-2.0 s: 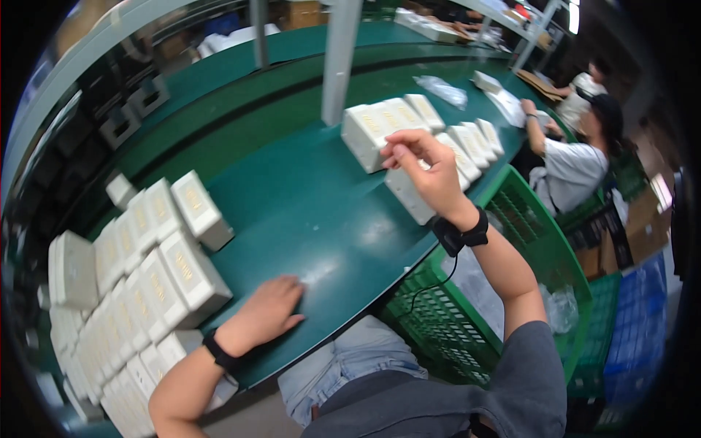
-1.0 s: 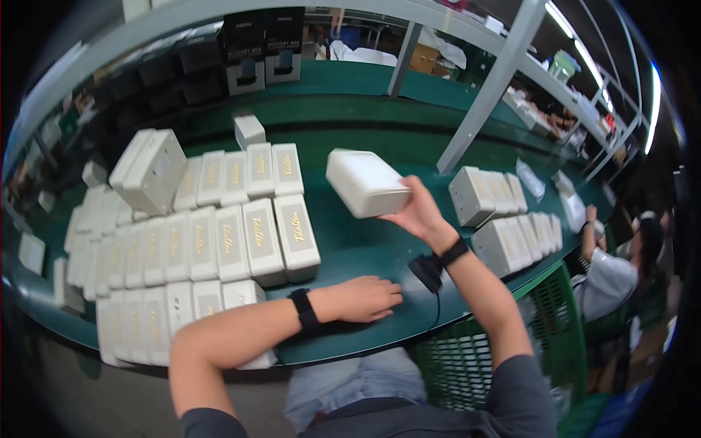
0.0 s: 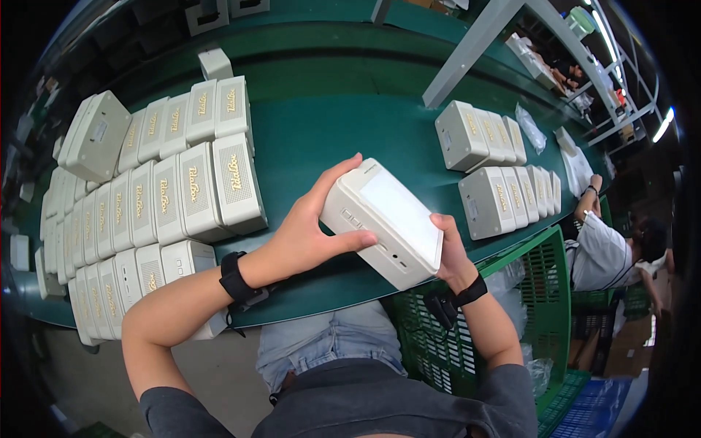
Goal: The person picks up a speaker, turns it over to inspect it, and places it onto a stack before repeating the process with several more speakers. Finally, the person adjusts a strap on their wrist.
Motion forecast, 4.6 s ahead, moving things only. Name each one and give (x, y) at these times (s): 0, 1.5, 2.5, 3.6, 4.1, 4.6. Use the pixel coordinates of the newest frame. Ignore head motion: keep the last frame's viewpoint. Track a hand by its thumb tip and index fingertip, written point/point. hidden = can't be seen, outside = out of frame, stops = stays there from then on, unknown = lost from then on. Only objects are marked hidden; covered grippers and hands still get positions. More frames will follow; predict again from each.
cream speaker with gold logo: (383, 223) (370, 207) (352, 195) (371, 223) (362, 253) (452, 210)
left hand: (371, 247)/(362, 163) (351, 222)/(344, 185) (325, 171)/(351, 186) (346, 177)/(349, 171) (367, 237)/(363, 196) (338, 174)/(336, 157)
right hand: (434, 211)/(394, 208) (420, 249)/(437, 179) (377, 271)/(395, 211) (399, 224)/(349, 249) (389, 267)/(393, 206) (480, 231)/(500, 175)

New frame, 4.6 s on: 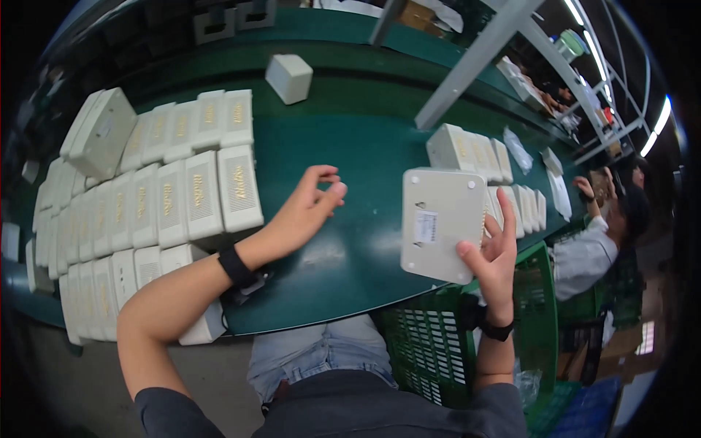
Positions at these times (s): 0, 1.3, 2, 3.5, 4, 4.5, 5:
cream speaker with gold logo: (288, 79) (288, 79) (338, 67) (370, 239) (356, 243) (379, 234) (371, 242)
left hand: (337, 190)/(334, 174) (335, 261)/(335, 252) (337, 255)/(341, 241) (336, 267)/(344, 207) (336, 268)/(345, 214) (330, 258)/(341, 194) (325, 259)/(351, 211)
right hand: (469, 243)/(487, 192) (314, 99)/(360, 81) (314, 73)/(341, 69) (353, 273)/(365, 225) (350, 275)/(360, 232) (370, 257)/(382, 217) (362, 262)/(372, 222)

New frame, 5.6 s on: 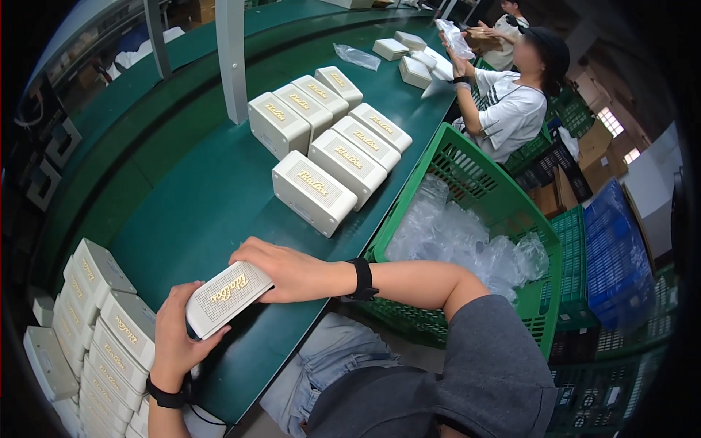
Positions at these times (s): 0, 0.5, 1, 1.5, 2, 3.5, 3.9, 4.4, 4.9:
cream speaker with gold logo: (229, 299) (229, 297) (234, 292) (249, 302) (240, 294) (244, 291) (234, 294) (239, 299) (371, 128)
left hand: (223, 331)/(197, 286) (223, 328)/(197, 286) (227, 321)/(201, 281) (242, 327)/(220, 290) (237, 320)/(212, 280) (244, 343)/(195, 284) (237, 336)/(192, 293) (190, 295)/(171, 259) (171, 250)/(191, 245)
right hand: (262, 296)/(238, 265) (259, 297)/(236, 261) (265, 298)/(242, 260) (266, 319)/(232, 279) (265, 313)/(243, 266) (254, 230)/(240, 266) (265, 242)/(258, 254) (266, 285)/(254, 251) (447, 166)/(400, 131)

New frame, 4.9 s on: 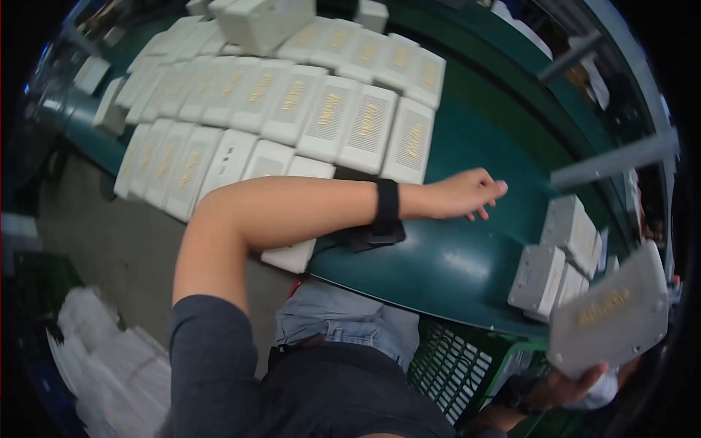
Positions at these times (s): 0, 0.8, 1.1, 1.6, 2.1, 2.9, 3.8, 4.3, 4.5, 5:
cream speaker with gold logo: (608, 312) (457, 282) (439, 312) (567, 320) (612, 311) (590, 309) stops
cream speaker with gold logo: (371, 15) (371, 15) (371, 15) (371, 15) (371, 15) (371, 15) (371, 15) (371, 15) (371, 15) (431, 29)
left hand: (506, 187)/(494, 195) (500, 251)/(482, 245) (497, 260)/(467, 284) (488, 185)/(476, 226) (488, 205)/(468, 244) (472, 250)/(453, 257) (430, 271)/(430, 255) (434, 274)/(435, 257) stops
right hand: (600, 361)/(605, 327) (489, 287)/(514, 256) (468, 314)/(515, 278) (583, 345)/(582, 303) (615, 307)/(621, 317) (605, 280)/(608, 278) (523, 214)/(525, 206) (482, 138)/(491, 130) (457, 89)/(479, 84) (431, 49)/(446, 32)

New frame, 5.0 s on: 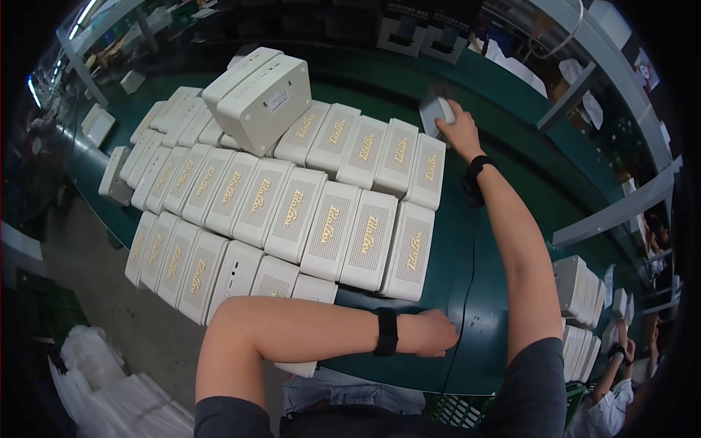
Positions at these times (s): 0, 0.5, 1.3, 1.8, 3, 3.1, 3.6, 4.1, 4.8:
cream speaker with gold logo: (436, 114) (512, 223) (443, 345) (450, 357) (419, 358) (410, 352) (418, 361) (420, 346) (438, 354)
left hand: (439, 354)/(440, 339) (433, 347)/(434, 328) (446, 408)/(443, 342) (442, 403)/(438, 350) (385, 335)/(431, 328) (375, 346)/(420, 329) (371, 422)/(406, 351) (391, 335)/(424, 327) (427, 380)/(430, 329)
right hand: (435, 121)/(449, 100) (550, 242)/(529, 230) (505, 378)/(479, 352) (493, 397)/(472, 362) (426, 430)/(463, 396) (430, 424)/(466, 394) (439, 414)/(471, 391) (431, 422)/(469, 389) (506, 383)/(475, 357)

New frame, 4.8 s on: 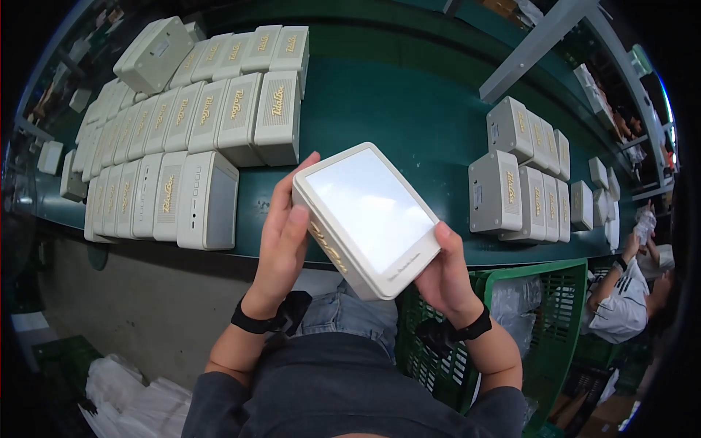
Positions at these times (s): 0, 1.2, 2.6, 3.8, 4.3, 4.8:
cream speaker with gold logo: (367, 220) (490, 257) (577, 207) hidden hidden hidden
left hand: (300, 203)/(308, 162) (302, 311)/(268, 176) (302, 235)/(314, 237) (347, 260)/(360, 245) (364, 268)/(374, 250) (367, 261)/(375, 248)
right hand: (443, 219)/(401, 205) (497, 297)/(487, 231) (572, 216)/(583, 213) (365, 274)/(358, 272) (371, 267)/(371, 263) (377, 263)/(378, 255)

